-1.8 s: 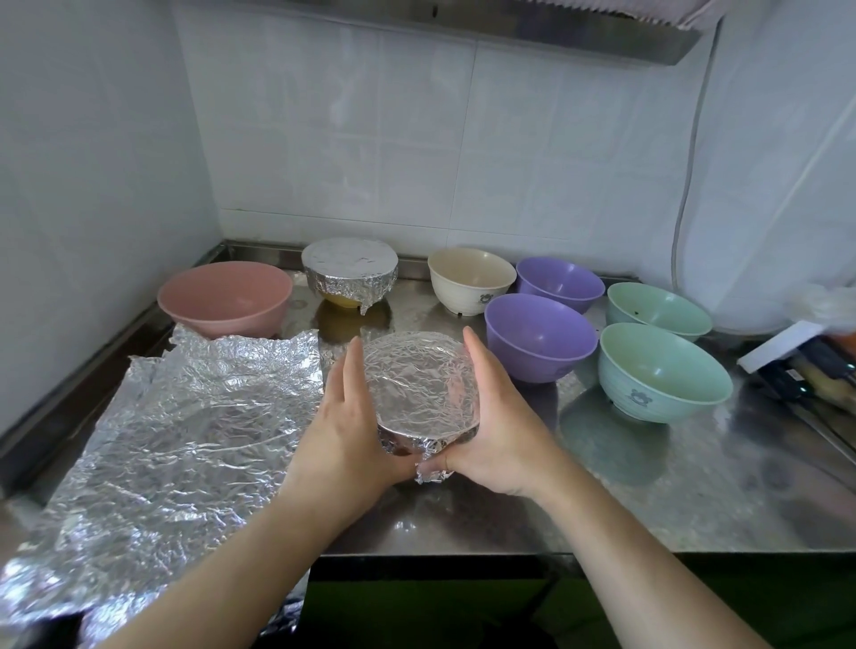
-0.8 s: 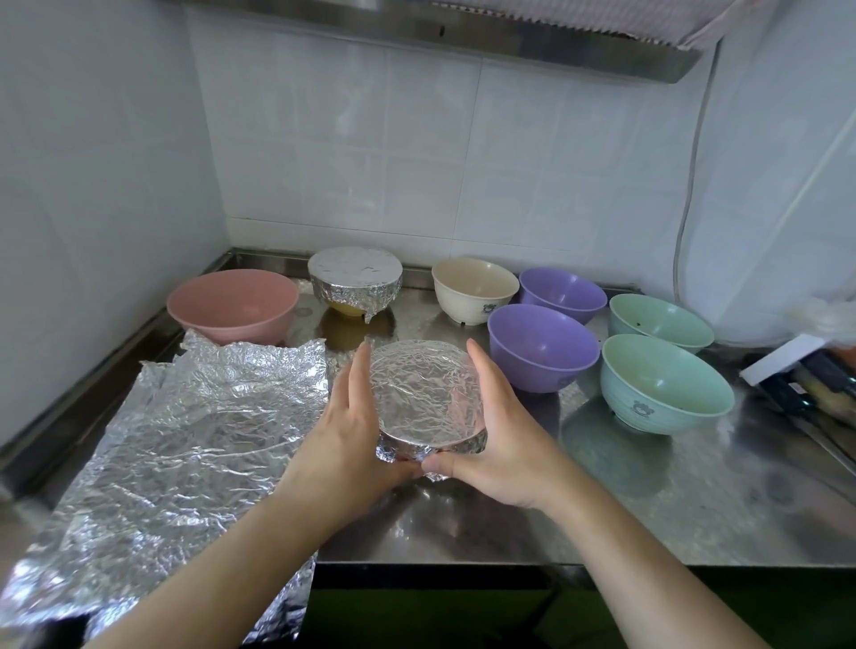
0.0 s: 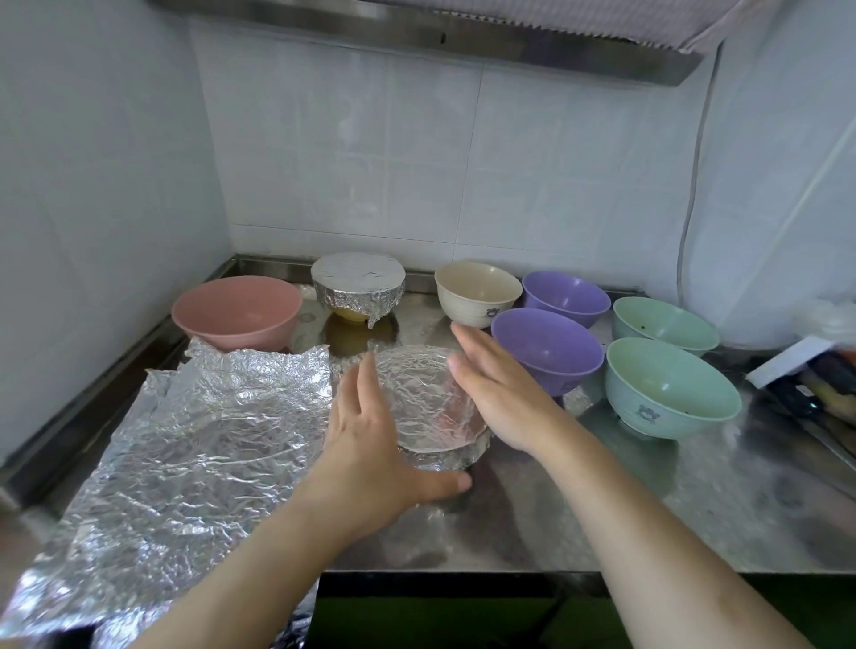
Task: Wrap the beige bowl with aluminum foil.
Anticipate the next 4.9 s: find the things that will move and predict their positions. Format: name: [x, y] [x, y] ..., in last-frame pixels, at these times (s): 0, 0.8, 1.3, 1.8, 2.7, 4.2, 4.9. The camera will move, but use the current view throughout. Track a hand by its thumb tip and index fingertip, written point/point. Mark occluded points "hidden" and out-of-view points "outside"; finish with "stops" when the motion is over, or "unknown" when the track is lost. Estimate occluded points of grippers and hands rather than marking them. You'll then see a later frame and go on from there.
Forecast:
foil-covered beige bowl: [423, 404] [433, 405] [431, 408] [433, 405] [434, 408] [440, 420] [452, 424]
left hand: [471, 485]/[369, 343] [424, 482]/[370, 350] [426, 485]/[368, 344] [472, 470]/[356, 354] [451, 471]/[368, 351] [366, 381]/[377, 364] [379, 368]/[393, 357]
right hand: [448, 354]/[452, 320] [450, 472]/[472, 352] [447, 480]/[483, 348] [486, 376]/[485, 363] [513, 366]/[491, 369] [513, 379]/[475, 375] [513, 366]/[485, 366]

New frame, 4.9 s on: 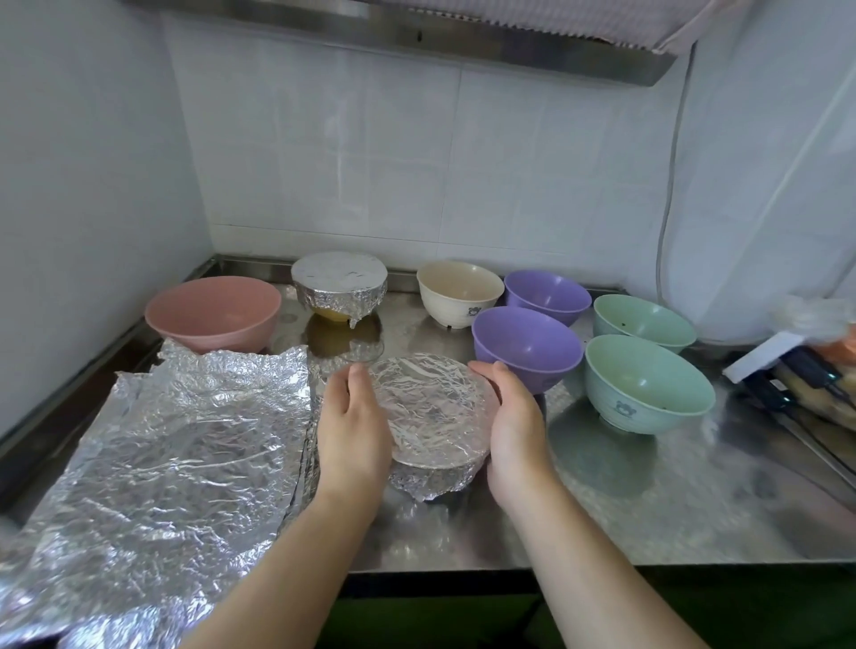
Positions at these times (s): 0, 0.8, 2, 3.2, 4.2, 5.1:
foil-covered beige bowl: [429, 423] [429, 421] [416, 419] [413, 417] [413, 415] [416, 407]
left hand: [354, 367]/[370, 356] [358, 391]/[358, 360] [348, 362]/[366, 337] [410, 493]/[350, 347] [404, 505]/[347, 348] [425, 485]/[352, 350]
right hand: [490, 364]/[463, 364] [499, 368]/[463, 362] [472, 362]/[443, 359] [418, 497]/[481, 367] [427, 494]/[483, 352] [405, 489]/[479, 359]

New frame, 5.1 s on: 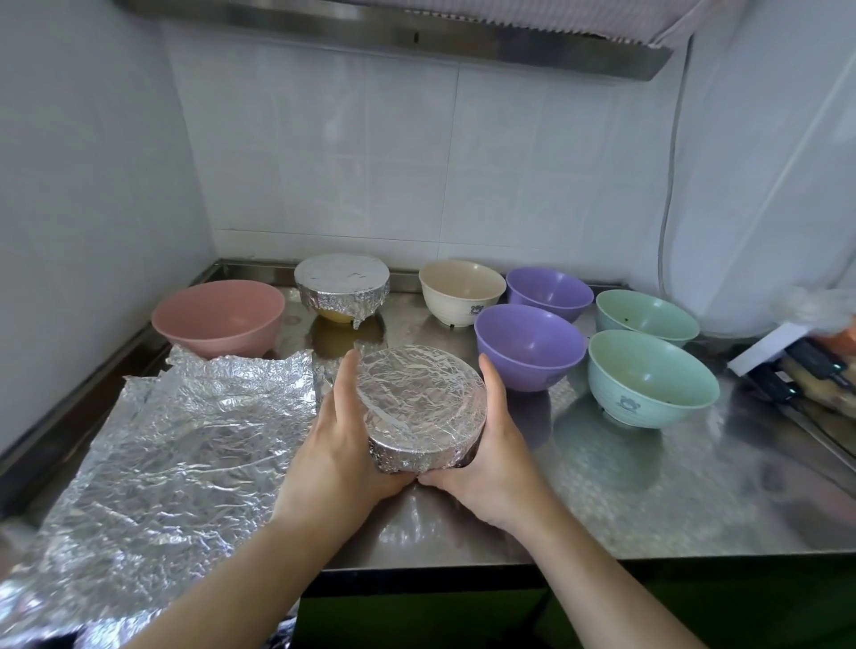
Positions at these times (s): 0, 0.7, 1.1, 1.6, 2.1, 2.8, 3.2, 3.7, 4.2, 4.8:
left hand: [431, 482]/[356, 350] [425, 480]/[339, 340] [409, 474]/[345, 335] [418, 474]/[351, 336] [433, 479]/[351, 338] [419, 490]/[354, 332] [424, 471]/[340, 337] [464, 445]/[345, 349] [359, 361]/[365, 351] [356, 398]/[367, 358]
right hand: [411, 486]/[482, 356] [437, 471]/[479, 353] [441, 471]/[474, 354] [421, 474]/[482, 342] [411, 477]/[476, 342] [400, 474]/[478, 342] [423, 485]/[481, 350] [500, 358]/[469, 355] [500, 384]/[469, 383] [486, 372]/[467, 362]

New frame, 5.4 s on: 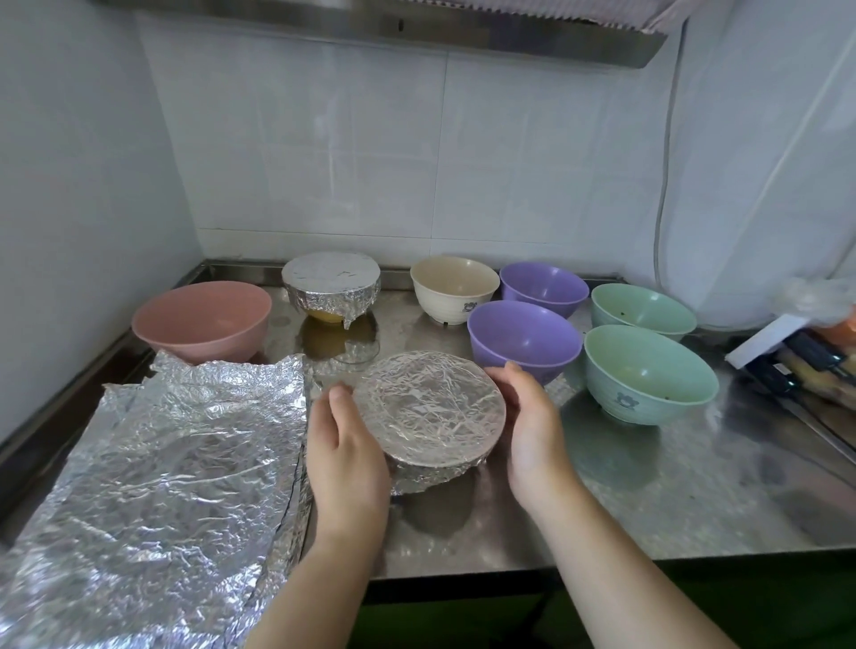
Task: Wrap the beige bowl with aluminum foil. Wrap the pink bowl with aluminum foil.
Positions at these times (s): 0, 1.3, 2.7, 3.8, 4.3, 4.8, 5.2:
foil-covered beige bowl: [427, 419] [429, 408] [432, 407] [386, 328] [376, 323] [366, 324] [366, 324]
left hand: [334, 390]/[353, 373] [358, 399]/[352, 374] [376, 404]/[385, 399] [360, 331]/[362, 339] [351, 330]/[359, 332] [348, 347]/[354, 355] [229, 355]/[241, 349]
right hand: [507, 369]/[476, 378] [500, 381]/[463, 369] [510, 399]/[480, 387] [429, 337]/[417, 328] [423, 329]/[408, 319] [429, 367]/[421, 364] [342, 378]/[332, 363]

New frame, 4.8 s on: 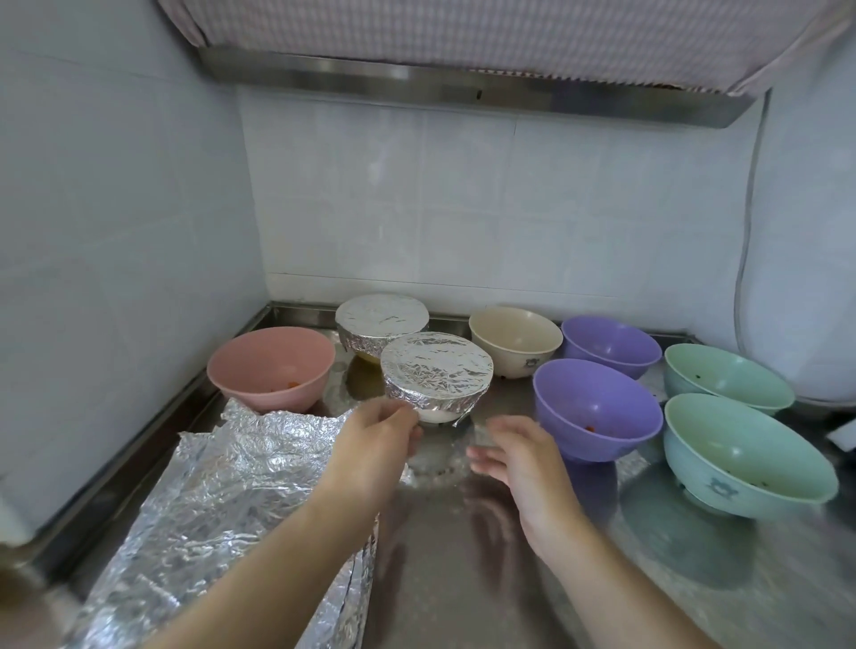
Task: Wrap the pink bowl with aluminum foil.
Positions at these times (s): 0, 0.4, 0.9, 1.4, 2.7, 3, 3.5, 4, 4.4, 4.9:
pink bowl: [272, 368] [272, 368] [271, 369] [330, 332] [525, 521] [525, 521] [525, 521] [525, 521] [525, 521] hidden
aluminum foil sheet: [243, 522] [243, 522] [243, 522] [243, 522] [243, 522] [243, 522] [240, 542] [250, 523] [380, 478] [502, 495]
left hand: [419, 411]/[423, 419] [299, 410]/[311, 404] [205, 387]/[218, 387] [267, 344]/[282, 332] outside/[472, 604] outside/[314, 609] outside/[267, 570] [211, 606]/[213, 550] [256, 515]/[258, 530] [403, 462]/[389, 507]
right hand: [496, 432]/[487, 428] [411, 443]/[399, 424] [316, 380]/[323, 357] [384, 330]/[384, 311] [626, 551]/[636, 531] [396, 639]/outside [343, 612]/[349, 619] [325, 527]/[346, 555] [455, 494]/[460, 500] [593, 457]/[621, 505]

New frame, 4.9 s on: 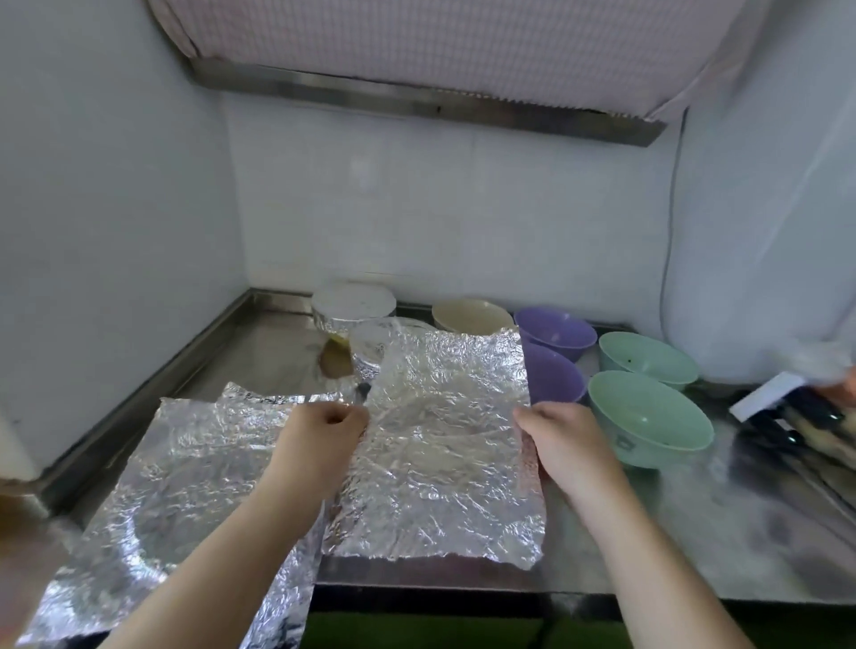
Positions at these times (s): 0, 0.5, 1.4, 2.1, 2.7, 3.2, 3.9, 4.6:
aluminum foil sheet: [443, 444] [448, 445] [445, 453] [439, 466] [442, 466] stops
left hand: [360, 413]/[346, 446] [378, 400]/[372, 435] [439, 429]/[438, 388] [432, 413]/[436, 385] [445, 438]/[430, 391] [443, 447]/[413, 401] [445, 443]/[429, 395] [471, 463]/[431, 398]
right hand: [513, 411]/[530, 444] [518, 412]/[522, 441] [443, 407]/[438, 390] [462, 424]/[472, 421] [456, 423]/[465, 405] [452, 419]/[452, 390] [453, 416]/[455, 387] [466, 418]/[467, 393]

